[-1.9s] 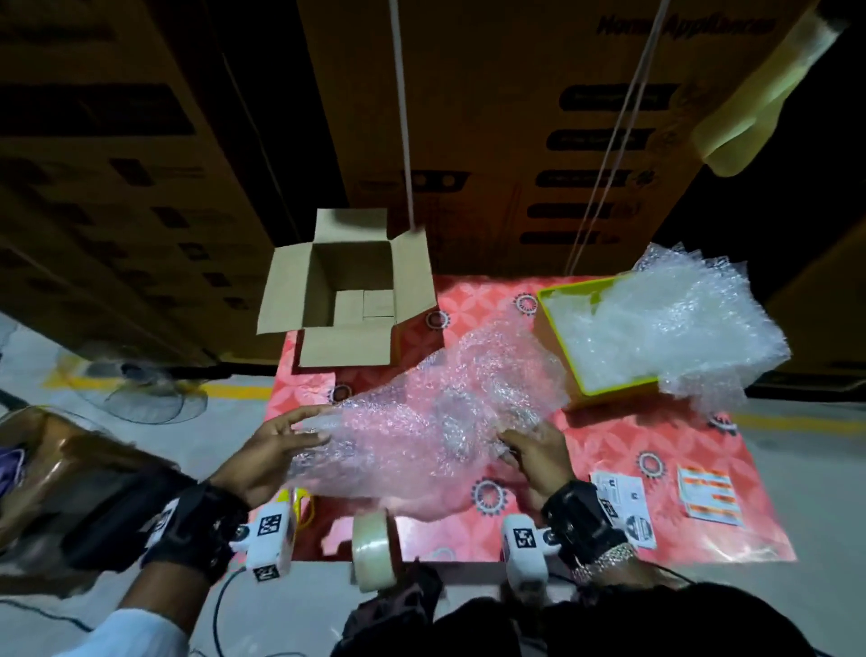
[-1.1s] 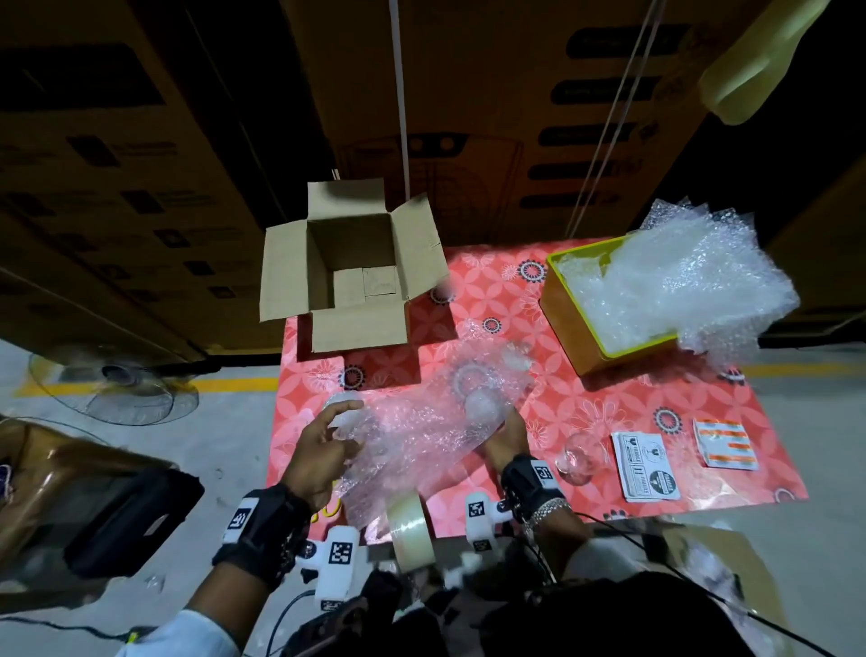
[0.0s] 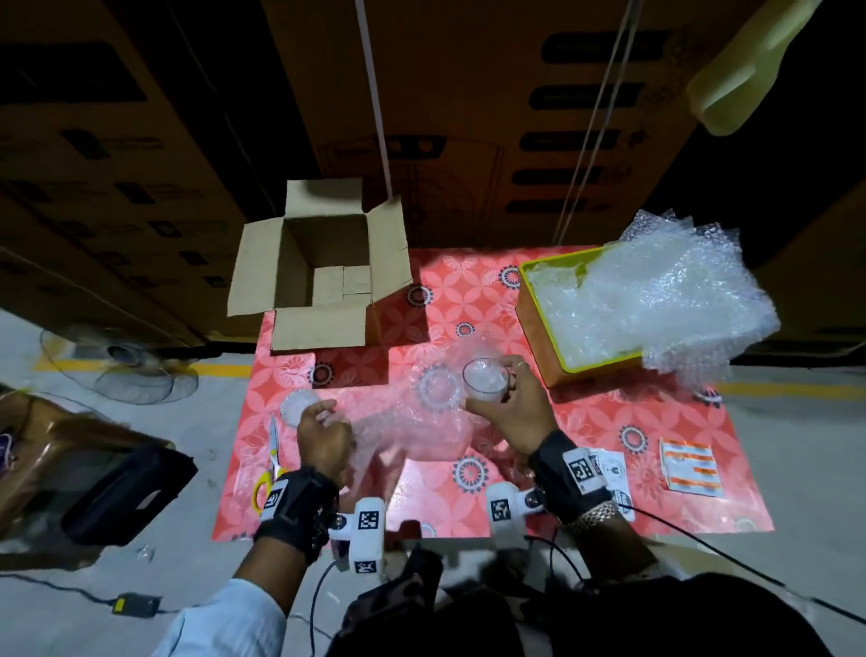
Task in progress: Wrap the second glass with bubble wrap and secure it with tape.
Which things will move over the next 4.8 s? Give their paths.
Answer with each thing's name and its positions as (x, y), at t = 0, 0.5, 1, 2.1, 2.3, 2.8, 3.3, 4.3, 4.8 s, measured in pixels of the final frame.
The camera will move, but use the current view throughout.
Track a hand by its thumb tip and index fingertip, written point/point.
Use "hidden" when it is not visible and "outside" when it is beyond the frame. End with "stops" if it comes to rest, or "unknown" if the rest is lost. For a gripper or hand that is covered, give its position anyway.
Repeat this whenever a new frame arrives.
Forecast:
clear drinking glass: (484, 382) (445, 426) (441, 394) (440, 418) (429, 434) (427, 444) (425, 442) (429, 429) (427, 430)
bubble wrap sheet: (422, 413) (427, 435) (423, 427) (419, 405) (421, 407) (427, 407) (426, 407) (428, 387) (429, 387)
left hand: (336, 422)/(338, 410) (368, 469)/(358, 453) (393, 478)/(355, 435) (401, 469)/(382, 436) (384, 488)/(383, 468) (370, 482)/(384, 452) (366, 464)/(365, 456) (391, 392)/(371, 400) (390, 391)/(371, 398)
right hand: (462, 409)/(489, 373) (432, 450)/(449, 415) (429, 418)/(444, 383) (426, 437)/(445, 396) (420, 456)/(434, 414) (444, 471)/(452, 430) (446, 468)/(447, 440) (468, 445)/(466, 424) (466, 442)/(452, 438)

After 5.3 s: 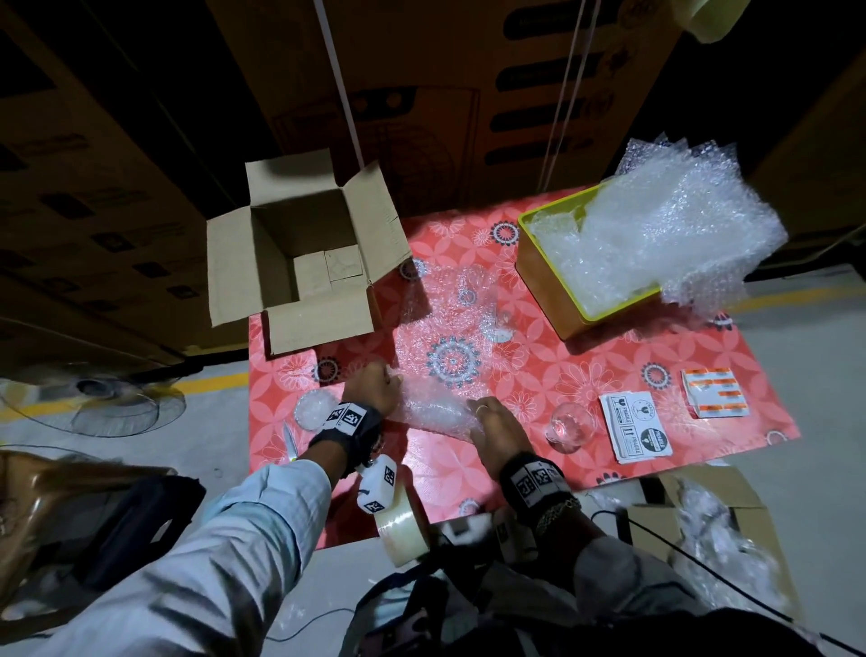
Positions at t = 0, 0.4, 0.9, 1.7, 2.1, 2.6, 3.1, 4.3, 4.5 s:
clear drinking glass: (447, 413) (452, 423) (452, 421) (453, 409) (449, 400) (458, 413) (461, 400) (458, 406) (454, 405)
left hand: (395, 376)/(386, 381) (440, 451)/(452, 402) (439, 432)/(444, 398) (434, 424)/(444, 387) (438, 413)/(440, 382) (441, 425)/(459, 391) (447, 405)/(449, 367) (441, 424)/(445, 388) (442, 424)/(447, 386)
right hand: (481, 425)/(473, 397) (476, 432)/(469, 399) (477, 448)/(468, 408) (481, 416)/(478, 392) (474, 419)/(459, 393) (477, 427)/(473, 396) (484, 420)/(476, 392) (497, 425)/(479, 381) (475, 440)/(465, 389)

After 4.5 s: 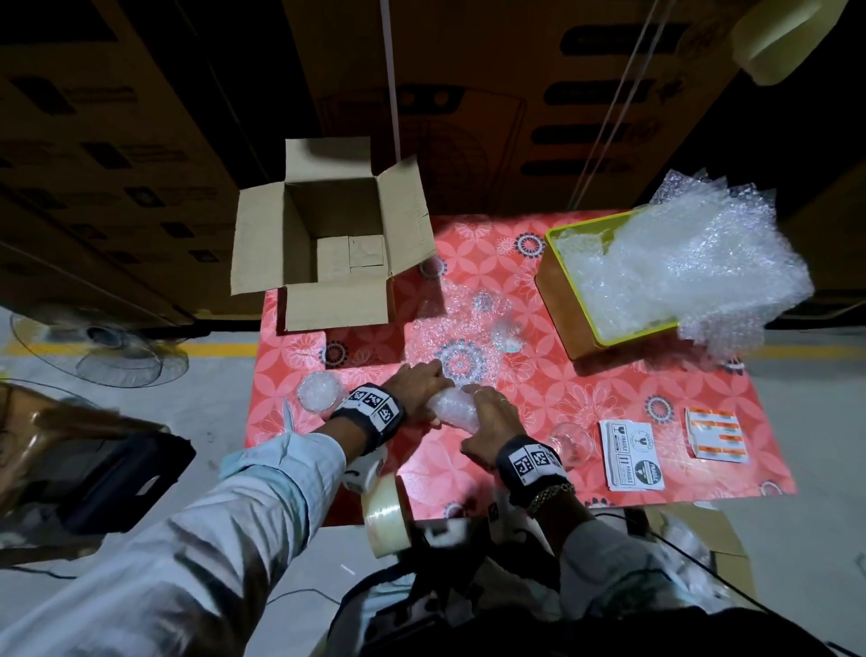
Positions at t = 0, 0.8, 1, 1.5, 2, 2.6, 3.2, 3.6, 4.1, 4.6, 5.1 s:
clear drinking glass: (455, 408) (453, 385) (453, 384) (459, 400) (461, 383) (450, 357) (468, 356) (479, 366) (480, 368) (463, 383) (475, 412)
bubble wrap sheet: (457, 370) (455, 355) (455, 354) (452, 374) (453, 362) (447, 347) (453, 339) (452, 350) (450, 356) (460, 362) (475, 405)
left hand: (441, 424)/(451, 387) (445, 393)/(448, 354) (430, 396)/(448, 359) (445, 406)/(438, 392) (457, 397)/(457, 359) (439, 365)/(429, 325) (464, 352)/(473, 358) (461, 343)/(490, 347) (468, 343)/(480, 343) (499, 412)/(480, 374) (483, 413)/(482, 411)
right hand: (470, 445)/(468, 394) (477, 403)/(467, 367) (478, 403)/(468, 367) (484, 415)/(477, 385) (498, 413)/(477, 362) (471, 383)/(470, 339) (465, 386)/(486, 357) (485, 373)/(497, 358) (503, 378)/(505, 368) (509, 392)/(510, 382) (485, 425)/(486, 397)

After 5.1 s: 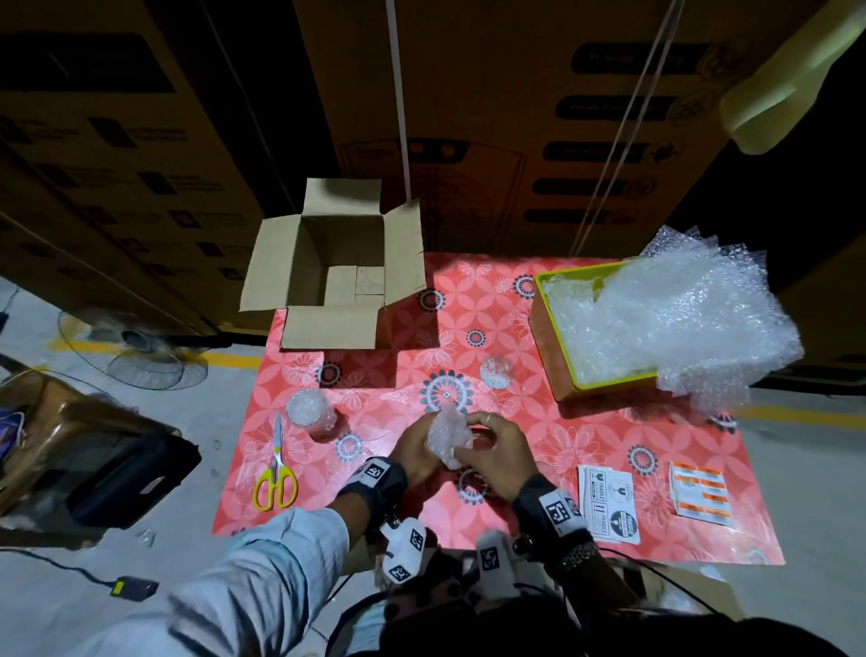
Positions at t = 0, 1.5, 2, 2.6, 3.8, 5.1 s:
left hand: (458, 443)/(455, 441) (425, 445)/(428, 441) (435, 446)/(425, 433) (428, 446)/(425, 433) (422, 443)/(432, 437) (387, 443)/(397, 434)
right hand: (454, 455)/(458, 428) (452, 438)/(469, 459) (461, 447)/(466, 437) (467, 450)/(461, 435) (455, 454)/(462, 434) (457, 437)/(458, 421)

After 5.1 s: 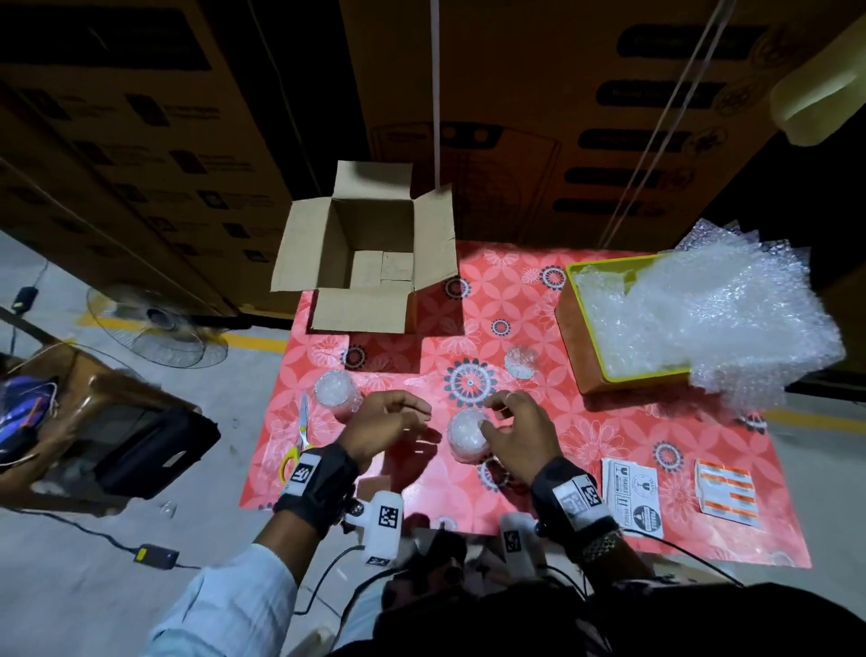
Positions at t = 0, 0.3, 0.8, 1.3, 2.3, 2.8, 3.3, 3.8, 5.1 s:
clear drinking glass: (468, 436) (470, 435) (470, 435) (470, 435) (470, 435) (470, 435) (470, 435) (470, 435) (455, 420)
bubble wrap sheet: (468, 435) (470, 432) (470, 432) (470, 432) (470, 432) (470, 432) (470, 432) (470, 432) (454, 419)
roll of clear tape: hidden (375, 511) (376, 513) (388, 509) (413, 507) (461, 504) (473, 503) (447, 493) (445, 499)
left hand: (414, 426)/(424, 418) (354, 457)/(359, 456) (364, 467)/(368, 492) (389, 470)/(384, 484) (401, 471)/(399, 472) (401, 458)/(400, 448) (409, 453)/(404, 449) (376, 466)/(376, 459) (415, 433)/(415, 428)
right hand: (484, 423)/(485, 408) (416, 471)/(427, 471) (375, 513)/(381, 516) (398, 515)/(395, 498) (421, 482)/(418, 497) (440, 508)/(463, 501) (461, 534)/(493, 499) (448, 522)/(452, 486) (457, 427)/(460, 392)

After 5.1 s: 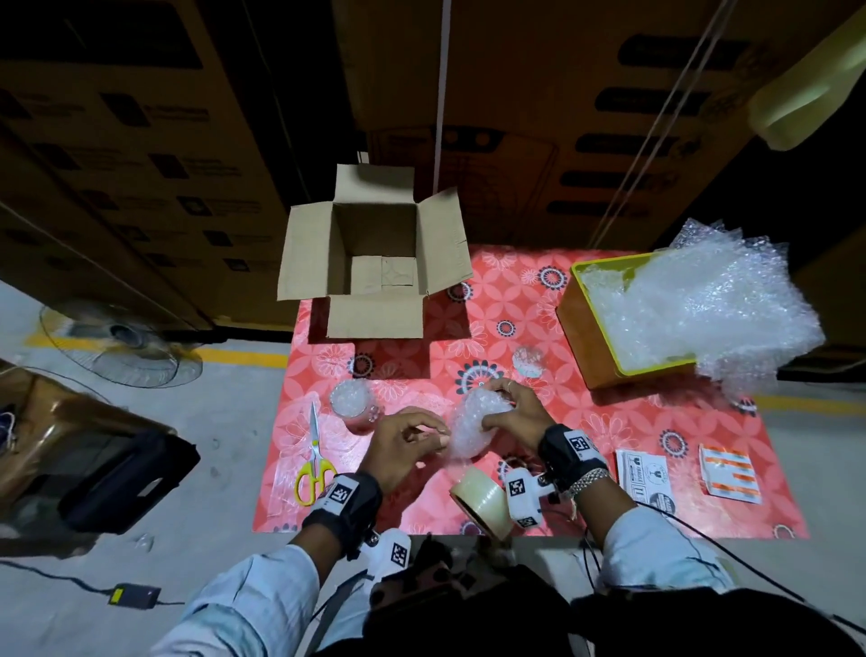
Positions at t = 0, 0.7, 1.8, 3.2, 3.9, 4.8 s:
clear drinking glass: (476, 423) (466, 416) (455, 410) (443, 417) (445, 429) (440, 415)
bubble wrap sheet: (476, 421) (466, 414) (456, 409) (443, 416) (445, 427) (440, 413)
roll of clear tape: (483, 503) (472, 478) (462, 472) (503, 467) (481, 461) (489, 451)
left hand: (443, 438)/(443, 433) (454, 403)/(453, 403) (466, 424)/(459, 402) (448, 401)/(463, 408) (474, 410)/(472, 417) (434, 403)/(452, 402)
right hand: (482, 429)/(482, 394) (482, 423)/(474, 392) (471, 401)/(483, 390) (481, 478)/(511, 459) (464, 481)/(478, 447) (463, 471)/(491, 438)

